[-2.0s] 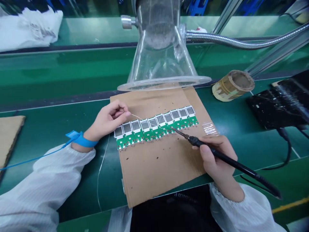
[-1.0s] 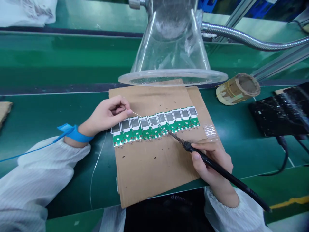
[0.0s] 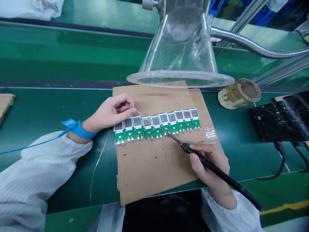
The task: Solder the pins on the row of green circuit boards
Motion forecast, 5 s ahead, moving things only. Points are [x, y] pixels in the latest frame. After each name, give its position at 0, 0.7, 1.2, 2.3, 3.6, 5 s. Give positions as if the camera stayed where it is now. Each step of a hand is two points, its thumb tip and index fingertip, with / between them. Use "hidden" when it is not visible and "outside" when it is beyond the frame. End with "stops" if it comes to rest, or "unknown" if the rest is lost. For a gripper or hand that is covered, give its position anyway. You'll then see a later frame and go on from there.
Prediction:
black soldering iron: [211, 165] [206, 162] [205, 166] [201, 166] [195, 165] [189, 168]
right hand: [189, 152]/[191, 148] [186, 152]/[188, 147] [184, 152]/[186, 150] [182, 154]/[184, 150] [176, 154]/[177, 149] [170, 157]/[172, 152]

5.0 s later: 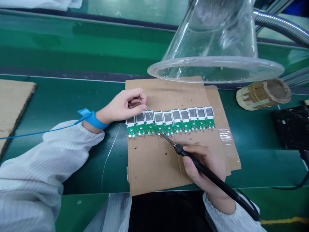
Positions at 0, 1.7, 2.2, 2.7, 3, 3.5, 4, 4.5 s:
black soldering iron: [204, 169] [245, 168] [249, 160] [245, 156] [255, 159] [262, 143] [230, 147] [224, 150]
thin solder wire: [146, 108] [119, 87] [126, 81] [133, 77] [134, 84] [151, 109] [152, 114] [154, 117]
plain cardboard sheet: [168, 138] [178, 133] [180, 126] [184, 123] [190, 127] [190, 130] stops
taped cardboard sheet: [225, 133] [225, 133] [143, 164] [142, 159] [150, 164] [155, 172] stops
row of green circuit boards: [169, 122] [177, 117] [179, 112] [182, 109] [187, 112] stops
green circuit board with display: [131, 126] [134, 121] [142, 116] [144, 112] [149, 118] [153, 124] stops
green circuit board with display: [141, 124] [144, 120] [151, 115] [153, 111] [158, 117] [160, 120] stops
left hand: [146, 108]/[142, 107] [120, 87]/[116, 89] unknown
right hand: [182, 155]/[185, 151] [214, 164]/[226, 146] [224, 154]/[236, 140] [216, 154]/[233, 135] [228, 155]/[243, 135] [235, 133]/[232, 127] [209, 138]/[209, 134] [203, 140]/[203, 137]

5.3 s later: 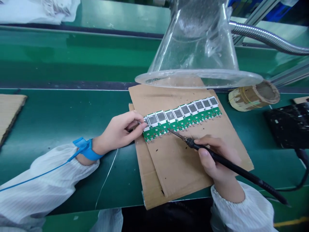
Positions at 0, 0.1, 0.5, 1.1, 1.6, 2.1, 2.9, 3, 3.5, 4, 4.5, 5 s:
black soldering iron: [217, 158] [218, 158] [214, 159] [218, 160] [211, 159] [208, 161] [204, 162] [204, 163] [212, 162] [202, 167] [195, 170] [197, 170]
thin solder wire: [147, 124] [147, 125] [146, 124] [145, 124] [143, 123] [145, 124] [145, 124] [145, 126] [143, 129] [139, 127] stops
left hand: [144, 125]/[143, 127] [143, 124]/[143, 127] [144, 125]/[143, 127] [143, 124]/[141, 126] [142, 122]/[139, 125] [143, 124]/[143, 126] [143, 125]/[142, 127] [144, 125]/[143, 128] [142, 129]/[140, 132] [137, 127]/[135, 130] [139, 129]/[137, 133] [137, 128]/[135, 133]
right hand: [197, 148]/[196, 143] [198, 148]/[197, 142] [193, 148]/[192, 144] [197, 150]/[195, 144] [188, 148]/[188, 143] [188, 149]/[187, 146] [184, 152]/[183, 148] [184, 152]/[183, 148] [192, 152]/[190, 146] [182, 155]/[181, 150] [178, 156]/[177, 153] [178, 158]/[178, 153]

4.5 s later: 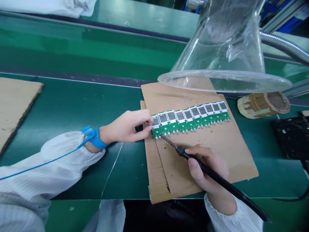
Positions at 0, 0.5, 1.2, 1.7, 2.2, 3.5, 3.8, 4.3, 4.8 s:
black soldering iron: [206, 169] [208, 169] [204, 171] [219, 169] [211, 182] [220, 180] [229, 170] [227, 168] [213, 175]
thin solder wire: [152, 126] [151, 125] [151, 128] [147, 119] [128, 82] [124, 113] [116, 121] [126, 139] [155, 130]
plain cardboard sheet: [193, 136] [193, 136] [193, 136] [193, 136] [196, 141] [172, 128] [170, 121] [173, 124] [172, 124]
taped cardboard sheet: [157, 179] [157, 179] [157, 179] [157, 179] [163, 189] [195, 187] [202, 175] [201, 174] [234, 155]
row of green circuit boards: [191, 119] [191, 119] [191, 119] [191, 119] [193, 124] [170, 123] [165, 120] [171, 121] [172, 122]
green circuit board with display: [156, 128] [156, 128] [156, 128] [156, 128] [159, 131] [152, 151] [156, 148] [165, 151] [168, 155]
green circuit board with display: [164, 124] [164, 124] [164, 124] [164, 124] [167, 128] [156, 141] [158, 138] [165, 140] [167, 143]
left hand: [150, 126]/[148, 129] [148, 124]/[147, 129] [149, 128]/[147, 131] [144, 120]/[144, 121] [125, 80]/[127, 78] [128, 107]/[121, 116] [114, 116]/[113, 125] [130, 130]/[126, 132] [154, 130]/[153, 131]
right hand: [189, 155]/[187, 152] [188, 157]/[188, 152] [184, 159]/[184, 154] [197, 157]/[197, 147] [192, 168]/[196, 164] [196, 186]/[206, 159] [210, 163]/[217, 148] [215, 156]/[218, 145] [191, 161]/[201, 150]

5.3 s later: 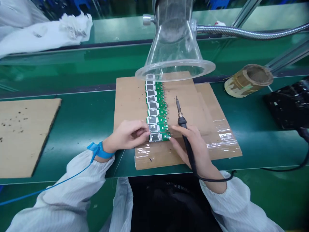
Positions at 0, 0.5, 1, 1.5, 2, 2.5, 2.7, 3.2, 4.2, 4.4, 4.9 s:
black soldering iron: [188, 146] [215, 160] [208, 165] [205, 164] [211, 164] [205, 163] [208, 164] [219, 156] [201, 147] stops
thin solder wire: [150, 133] [153, 140] [154, 140] [154, 140] [154, 140] [154, 140] [154, 140] [155, 134] [152, 132] stops
left hand: [149, 133]/[147, 134] [151, 139]/[149, 141] [151, 139]/[149, 142] [152, 139]/[149, 142] [152, 140]/[151, 142] [152, 140]/[150, 142] [152, 140]/[150, 142] [152, 134]/[154, 133] [150, 131]/[148, 132] stops
right hand: [173, 139]/[172, 128] [198, 157]/[200, 149] [188, 157]/[188, 153] [187, 156]/[186, 153] [194, 155]/[193, 153] [187, 155]/[187, 153] [192, 156]/[189, 152] [202, 145]/[201, 142] [186, 143]/[185, 138] stops

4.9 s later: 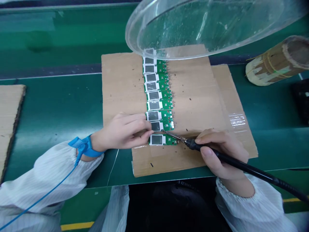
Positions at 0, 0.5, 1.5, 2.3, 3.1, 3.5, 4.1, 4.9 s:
black soldering iron: [222, 157] [224, 158] [229, 160] [264, 118] [220, 129] [218, 131] [221, 131] [226, 128]
thin solder wire: [154, 131] [154, 131] [154, 132] [152, 110] [152, 119] stops
left hand: [152, 131]/[149, 133] [152, 131]/[150, 132] [151, 131]/[149, 133] [150, 112]/[146, 111] [149, 118]/[146, 119] [151, 119]/[147, 120] [150, 118]/[146, 120] [150, 117]/[147, 118]

